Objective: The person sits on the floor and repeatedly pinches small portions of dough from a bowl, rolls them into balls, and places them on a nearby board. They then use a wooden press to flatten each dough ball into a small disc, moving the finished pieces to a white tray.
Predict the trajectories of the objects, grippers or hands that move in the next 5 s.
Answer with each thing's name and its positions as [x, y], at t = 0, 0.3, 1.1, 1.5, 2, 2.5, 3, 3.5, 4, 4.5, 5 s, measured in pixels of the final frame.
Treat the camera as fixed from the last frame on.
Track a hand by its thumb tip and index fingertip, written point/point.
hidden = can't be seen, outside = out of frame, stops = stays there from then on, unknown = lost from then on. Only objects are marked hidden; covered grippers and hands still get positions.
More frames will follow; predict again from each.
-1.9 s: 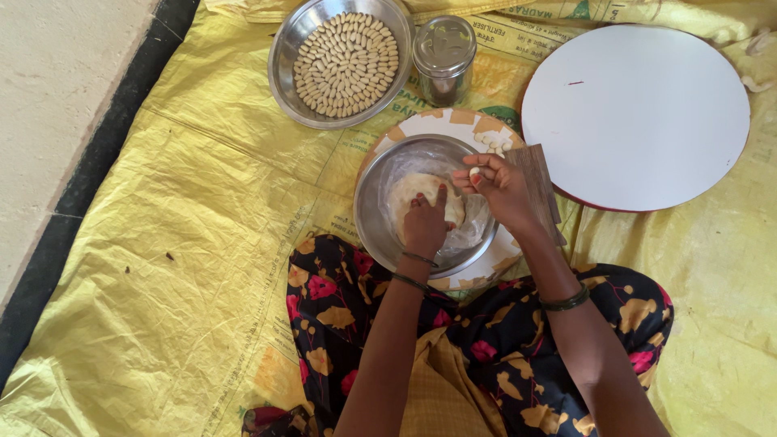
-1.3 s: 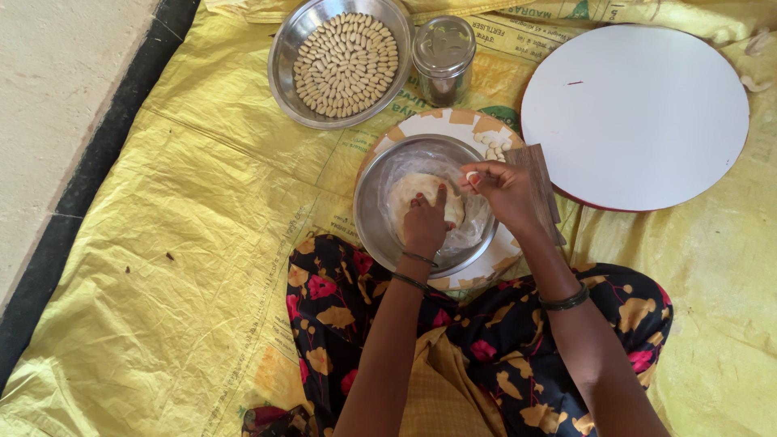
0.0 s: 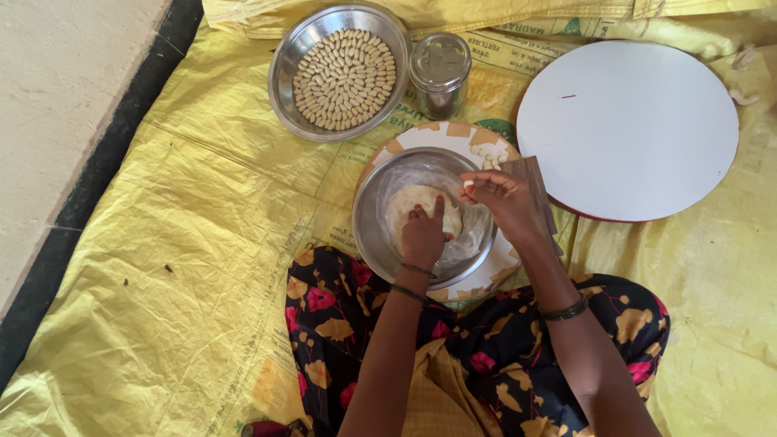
steel mixing bowl: [425, 218] [425, 218] [425, 218] [425, 218] [425, 218] [425, 218] [424, 220] [408, 208] [402, 204] [407, 205] [414, 208]
large lump of dough: [425, 216] [425, 216] [425, 216] [425, 216] [425, 216] [425, 216] [422, 220] [408, 211] [403, 205] [409, 207] [414, 211]
small dough ball: [469, 183] [474, 179] hidden hidden [477, 186] [474, 187] [499, 172] [511, 170] [498, 179] [497, 170] hidden
left hand: [452, 238]/[438, 197] [451, 237]/[438, 196] [452, 239]/[435, 200] [449, 236]/[438, 213] [452, 236]/[434, 196] [453, 236]/[434, 196] [477, 240]/[447, 208] [458, 255]/[451, 215] [418, 224]/[410, 191] [427, 238]/[411, 197] [438, 244]/[420, 206]
right hand: [470, 188]/[465, 177] [471, 187]/[468, 172] [405, 280]/[397, 286] [446, 215]/[438, 207] [483, 183]/[474, 175] [473, 190]/[469, 180] [501, 171]/[498, 168] [517, 169]/[510, 165] [503, 178]/[500, 170] [503, 168]/[499, 159] [437, 231]/[433, 221]

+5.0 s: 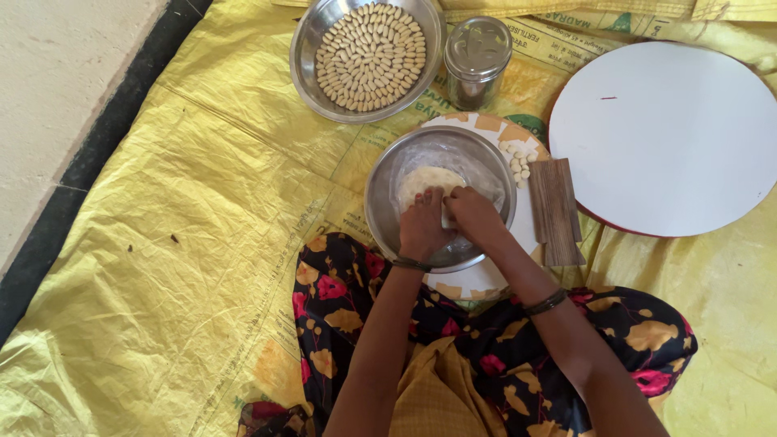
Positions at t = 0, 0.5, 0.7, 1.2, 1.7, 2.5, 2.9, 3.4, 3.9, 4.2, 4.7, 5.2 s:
small dough ball: hidden hidden hidden hidden [461, 188] [478, 186] [479, 180] [489, 187] [487, 185] [485, 184] [483, 181] [489, 187]
left hand: [453, 233]/[438, 192] [453, 231]/[440, 192] [453, 230]/[440, 192] [455, 228]/[441, 187] [456, 226]/[441, 186] [452, 222]/[437, 182] [445, 208]/[437, 179] [443, 208]/[436, 181] [458, 214]/[436, 184] [447, 207]/[435, 182] stops
right hand: [454, 220]/[451, 210] [448, 211]/[451, 209] [448, 206]/[451, 206] [452, 210]/[456, 210] [463, 193]/[460, 184] [478, 186]/[470, 179] [487, 180]/[476, 174] [488, 187]/[484, 178] [421, 249]/[414, 248] [423, 239]/[411, 233] [485, 182]/[476, 174] [488, 182]/[481, 181]

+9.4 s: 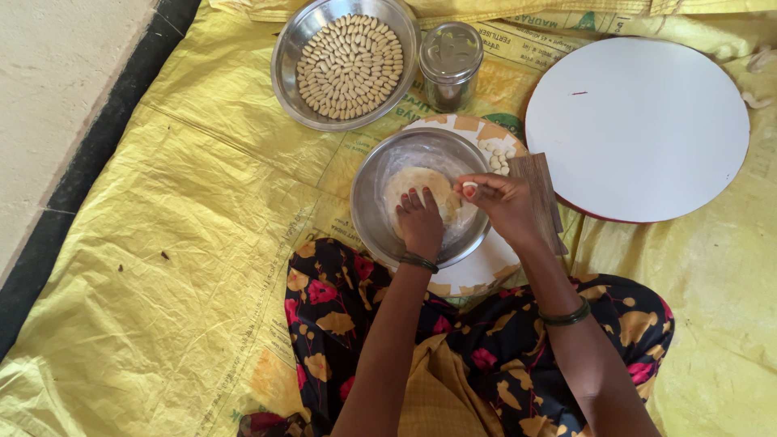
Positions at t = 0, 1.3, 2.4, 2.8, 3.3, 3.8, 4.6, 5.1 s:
small dough ball: [470, 186] [466, 193] [483, 183] [490, 179] [483, 177] [487, 177] [482, 176] [515, 158]
left hand: [432, 213]/[423, 187] [459, 189]/[463, 195] [422, 210]/[425, 208] [429, 225]/[423, 197] [434, 222]/[428, 193] stops
right hand: [466, 188]/[461, 177] [460, 198]/[458, 182] [482, 181]/[475, 175] [484, 179]/[477, 171] [496, 171]/[478, 168] [487, 177]/[478, 169] [482, 177]/[474, 169] [520, 156]/[517, 157]

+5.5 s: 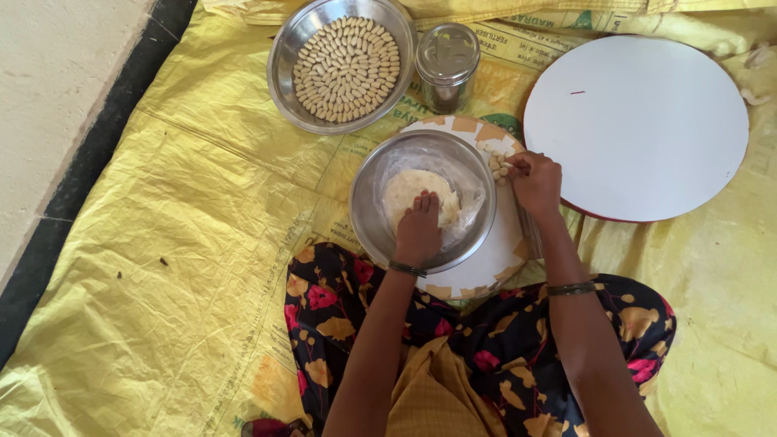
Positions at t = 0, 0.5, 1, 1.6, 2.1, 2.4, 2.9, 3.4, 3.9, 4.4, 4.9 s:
right hand: [512, 168]/[512, 159] [504, 162]/[500, 153] [443, 227]/[444, 222] [438, 225]/[444, 218] [449, 221]/[447, 217] [445, 217]/[444, 213] [455, 193]/[453, 186] [463, 191]/[455, 181] [461, 192]/[453, 182] [461, 186]/[451, 188] [463, 193]/[454, 183]

